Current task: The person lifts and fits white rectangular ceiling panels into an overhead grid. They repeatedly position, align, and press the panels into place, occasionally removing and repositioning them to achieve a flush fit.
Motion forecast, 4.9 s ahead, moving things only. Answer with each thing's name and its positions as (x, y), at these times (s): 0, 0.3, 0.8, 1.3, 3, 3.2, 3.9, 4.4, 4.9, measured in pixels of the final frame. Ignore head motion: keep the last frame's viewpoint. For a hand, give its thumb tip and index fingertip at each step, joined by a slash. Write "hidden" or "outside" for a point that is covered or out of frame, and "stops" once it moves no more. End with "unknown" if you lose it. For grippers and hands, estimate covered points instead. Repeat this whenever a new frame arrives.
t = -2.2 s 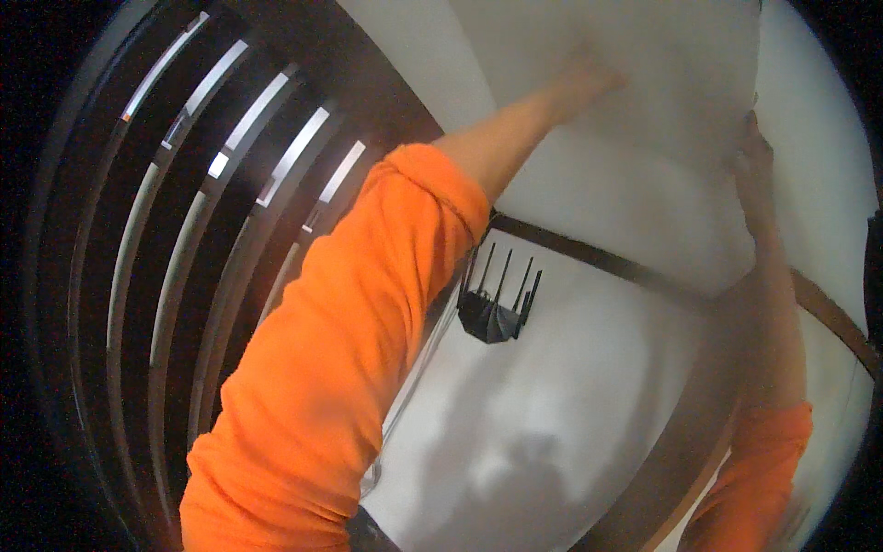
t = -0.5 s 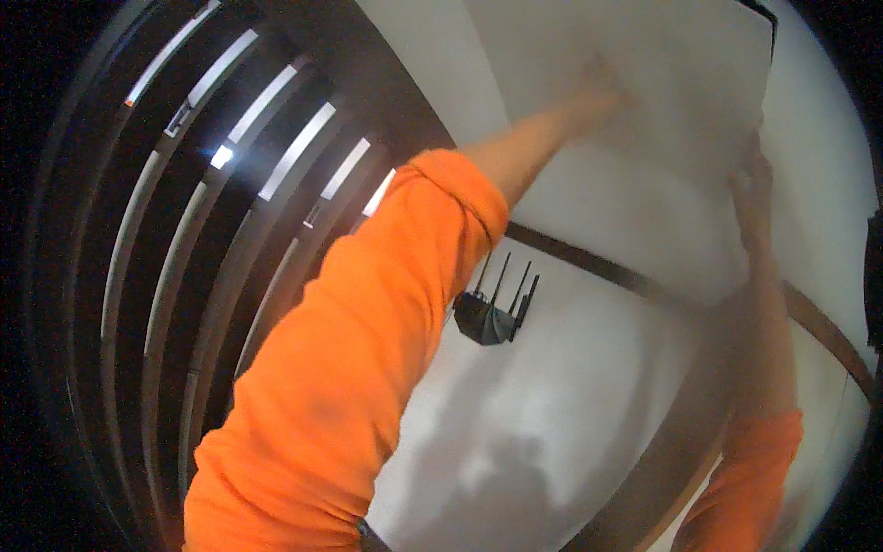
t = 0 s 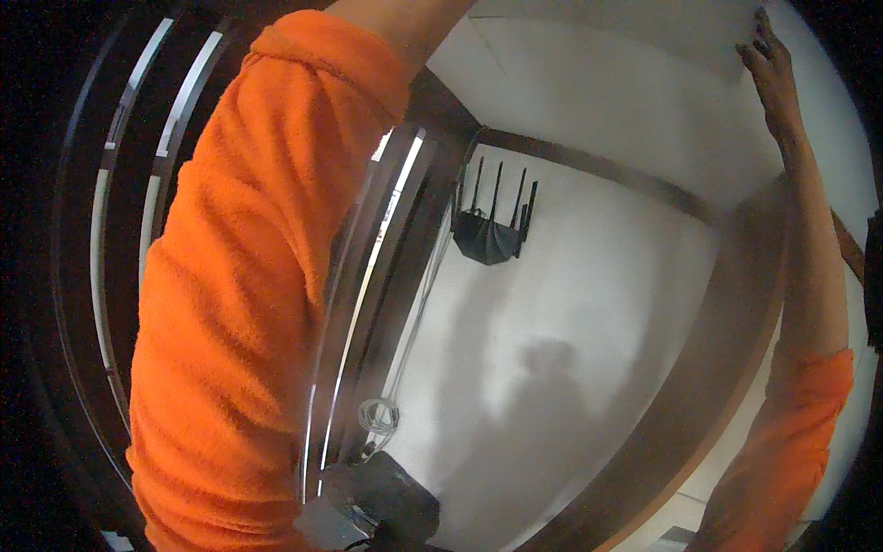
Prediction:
drywall panel with white face and brown back: (628, 21) outside outside outside outside outside outside outside outside
right hand: (738, 40)/(753, 12) (728, 47)/(747, 16) (724, 52)/(750, 5) (730, 46)/outside (740, 52)/(757, 7) (736, 53)/(753, 6) unknown

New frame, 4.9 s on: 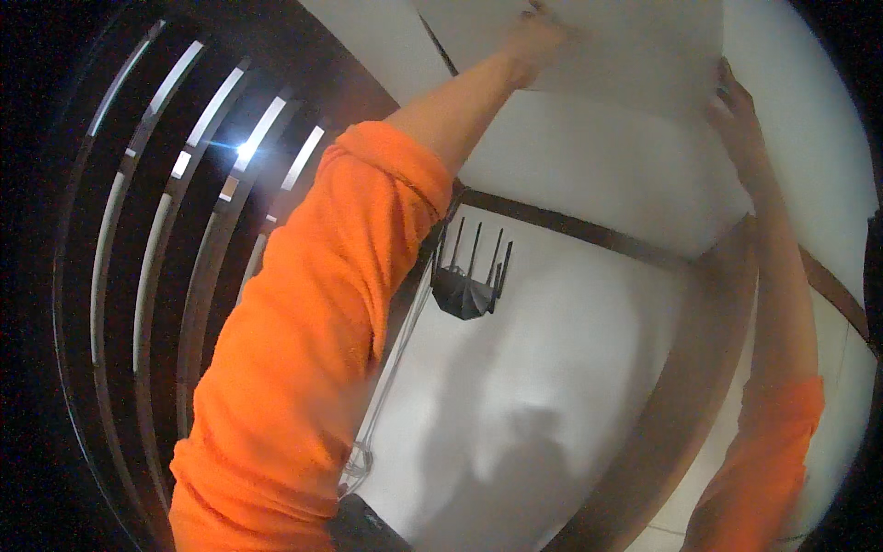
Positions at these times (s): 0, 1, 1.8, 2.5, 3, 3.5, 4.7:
drywall panel with white face and brown back: (586, 34) (575, 36) (587, 37) (570, 31) (581, 33) (564, 30) (571, 20)
left hand: (585, 30)/(543, 6) (564, 30)/(526, 8) (568, 48)/(536, 10) (574, 51)/(528, 7) (601, 58)/(539, 21) (589, 49)/(529, 10) (576, 35)/(516, 10)
right hand: (706, 105)/(722, 59) (698, 109)/(708, 60) (699, 109)/(719, 66) (690, 124)/(707, 75) (695, 137)/(715, 90) (687, 128)/(707, 78) (683, 112)/(707, 66)

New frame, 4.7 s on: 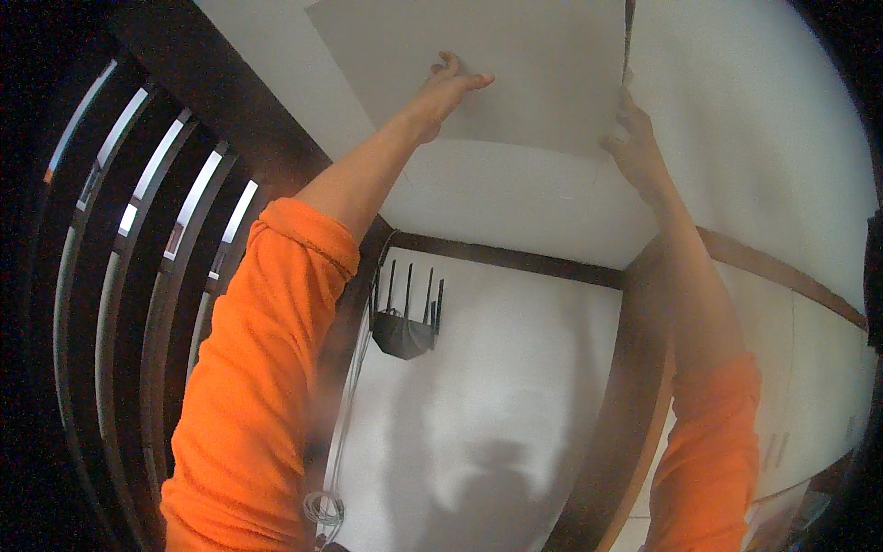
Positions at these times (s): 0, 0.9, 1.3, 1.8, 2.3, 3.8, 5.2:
drywall panel with white face and brown back: (490, 62) (407, 381) (387, 478) (365, 517) (363, 540) outside (419, 344)
left hand: (494, 77)/(439, 56) (415, 423)/(348, 375) (380, 521)/(342, 478) (279, 521)/(264, 508) outside/(263, 545) outside (299, 320)/(313, 333)
right hand: (600, 137)/(623, 89) (490, 438)/(500, 434) (479, 522)/(497, 508) (465, 545)/(476, 529) outside/(484, 546) outside (507, 401)/(528, 385)

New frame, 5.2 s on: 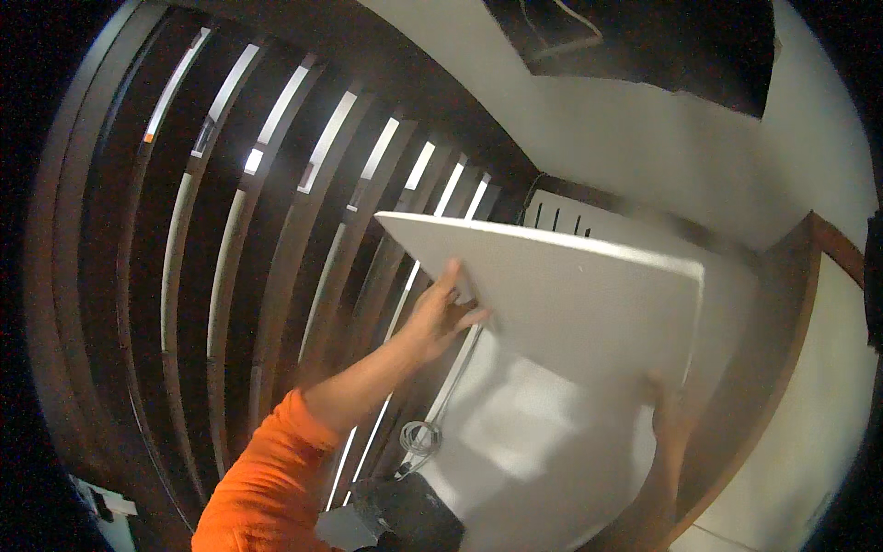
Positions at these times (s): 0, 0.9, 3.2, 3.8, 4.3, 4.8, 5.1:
drywall panel with white face and brown back: (573, 301) (643, 148) (564, 84) (634, 167) (685, 114) (679, 76) (646, 8)
left hand: (451, 262)/(460, 272) (631, 168)/(547, 147) (452, 170)/(455, 136) (572, 268)/(569, 175) outside/(565, 15) outside outside
right hand: (643, 376)/(665, 364) (747, 198)/(760, 195) (767, 51)/(756, 41) (757, 132)/(762, 121) unknown

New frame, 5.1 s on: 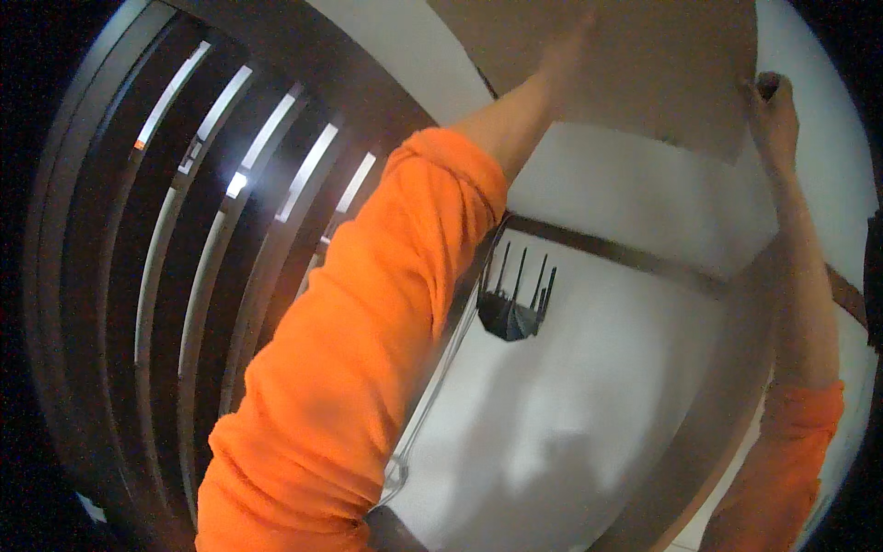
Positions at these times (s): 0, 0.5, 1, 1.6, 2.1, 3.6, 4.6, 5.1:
drywall panel with white face and brown back: (614, 55) (621, 53) (631, 72) (605, 51) (626, 47) (458, 419) (338, 441) (276, 533)
left hand: (591, 21)/(570, 35) (579, 12)/(575, 29) (609, 13)/(581, 24) (595, 51)/(528, 50) (587, 49)/(577, 53) (388, 465)/(395, 458) (288, 464)/(276, 459) (248, 520)/(244, 516)
right hand: (744, 78)/(755, 76) (730, 92)/(736, 67) (742, 107)/(740, 78) (739, 117)/(740, 83) (740, 126)/(745, 87) (559, 512)/(549, 507) outside unknown

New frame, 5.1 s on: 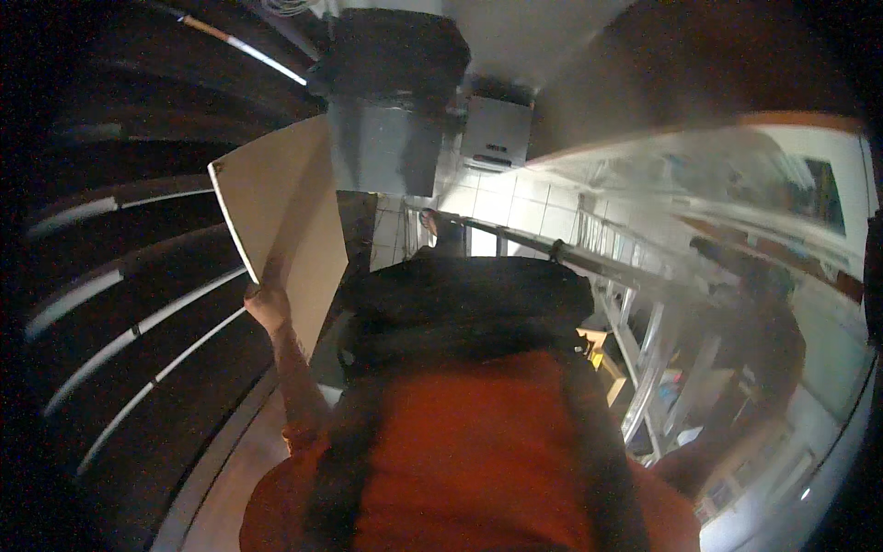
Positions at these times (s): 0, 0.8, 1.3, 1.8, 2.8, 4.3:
drywall panel with white face and brown back: (290, 228) (288, 235) (339, 196) (353, 186) (311, 213) hidden
left hand: (271, 264)/(267, 261) (276, 295)/(275, 293) (325, 237)/(322, 257) (345, 213)/(333, 230) (322, 262)/(315, 274) unknown
right hand: (780, 319)/(776, 305) (733, 267)/(740, 262) (724, 269)/(723, 257) (697, 140)/(695, 130) (704, 120)/(704, 111) unknown

